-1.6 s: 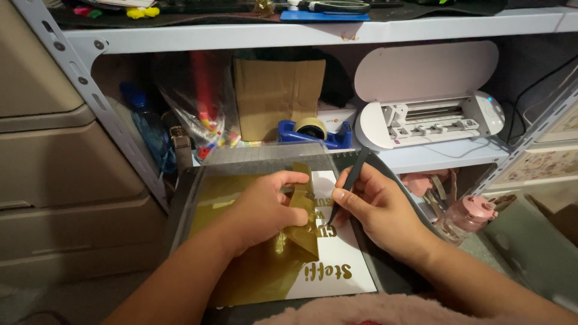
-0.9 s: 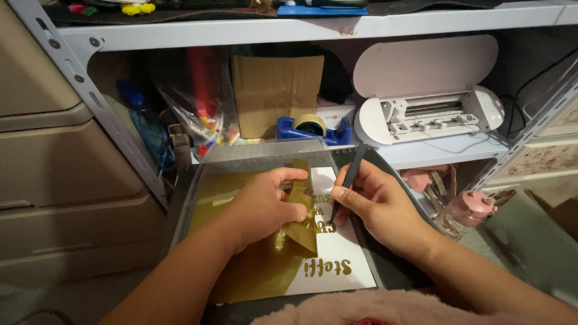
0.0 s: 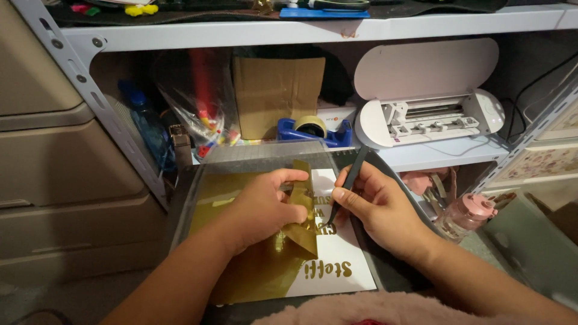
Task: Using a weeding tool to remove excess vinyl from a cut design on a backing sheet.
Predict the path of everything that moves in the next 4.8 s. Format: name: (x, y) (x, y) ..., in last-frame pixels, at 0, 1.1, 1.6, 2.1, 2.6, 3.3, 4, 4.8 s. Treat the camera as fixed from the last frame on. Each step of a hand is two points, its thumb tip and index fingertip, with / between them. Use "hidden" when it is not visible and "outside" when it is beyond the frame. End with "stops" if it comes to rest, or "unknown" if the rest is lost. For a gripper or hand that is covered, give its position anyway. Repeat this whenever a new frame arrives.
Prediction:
left hand: (305, 218)/(307, 179) (305, 215)/(304, 178) (298, 218)/(306, 180) (295, 217)/(311, 181) (301, 220)/(314, 187) (299, 218)/(308, 187) (299, 221)/(312, 189) (301, 222)/(313, 189)

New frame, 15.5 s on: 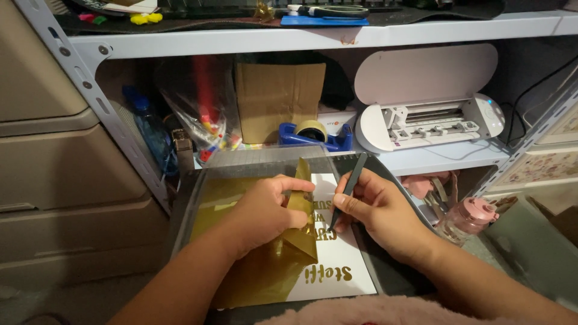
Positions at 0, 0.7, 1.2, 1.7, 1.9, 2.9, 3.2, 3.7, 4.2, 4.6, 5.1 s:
black weeding tweezers: (349, 189) (350, 189) (351, 187) (356, 176) (350, 175) (345, 172) (345, 174) (351, 169) stops
left hand: (302, 228)/(314, 196) (302, 229)/(312, 197) (296, 224)/(310, 190) (305, 226)/(324, 194) (302, 225)/(313, 202) (303, 216)/(305, 200) (306, 217)/(310, 196) (305, 216)/(310, 195) (309, 217)/(312, 196) (306, 215)/(310, 196) (302, 213)/(308, 194)
right hand: (333, 196)/(335, 193) (337, 193)/(337, 191) (336, 190)/(337, 189) (341, 176)/(341, 176) (334, 175)/(334, 175) (327, 177)/(329, 177) (327, 177)/(328, 178) (334, 170)/(336, 170) stops

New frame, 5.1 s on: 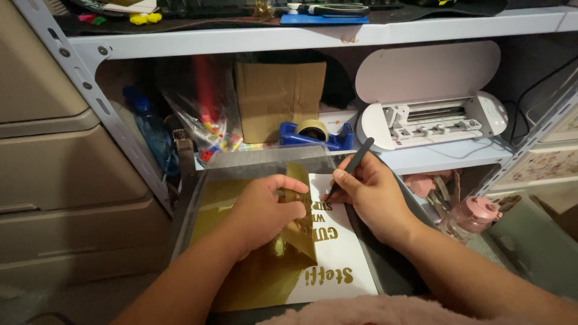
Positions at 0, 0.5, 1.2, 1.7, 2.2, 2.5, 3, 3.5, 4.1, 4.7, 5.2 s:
black weeding tweezers: (350, 168) (353, 166) (350, 166) (348, 168) (348, 168) (348, 169) (351, 175) (361, 174) stops
right hand: (333, 170)/(335, 170) (347, 162)/(345, 163) (338, 162)/(337, 164) (333, 165)/(332, 169) (333, 165)/(333, 168) (334, 165)/(334, 168) (335, 173)/(335, 176) (344, 175)/(344, 176) (343, 176)/(345, 177) (340, 178)/(343, 178) (344, 174)/(345, 176)

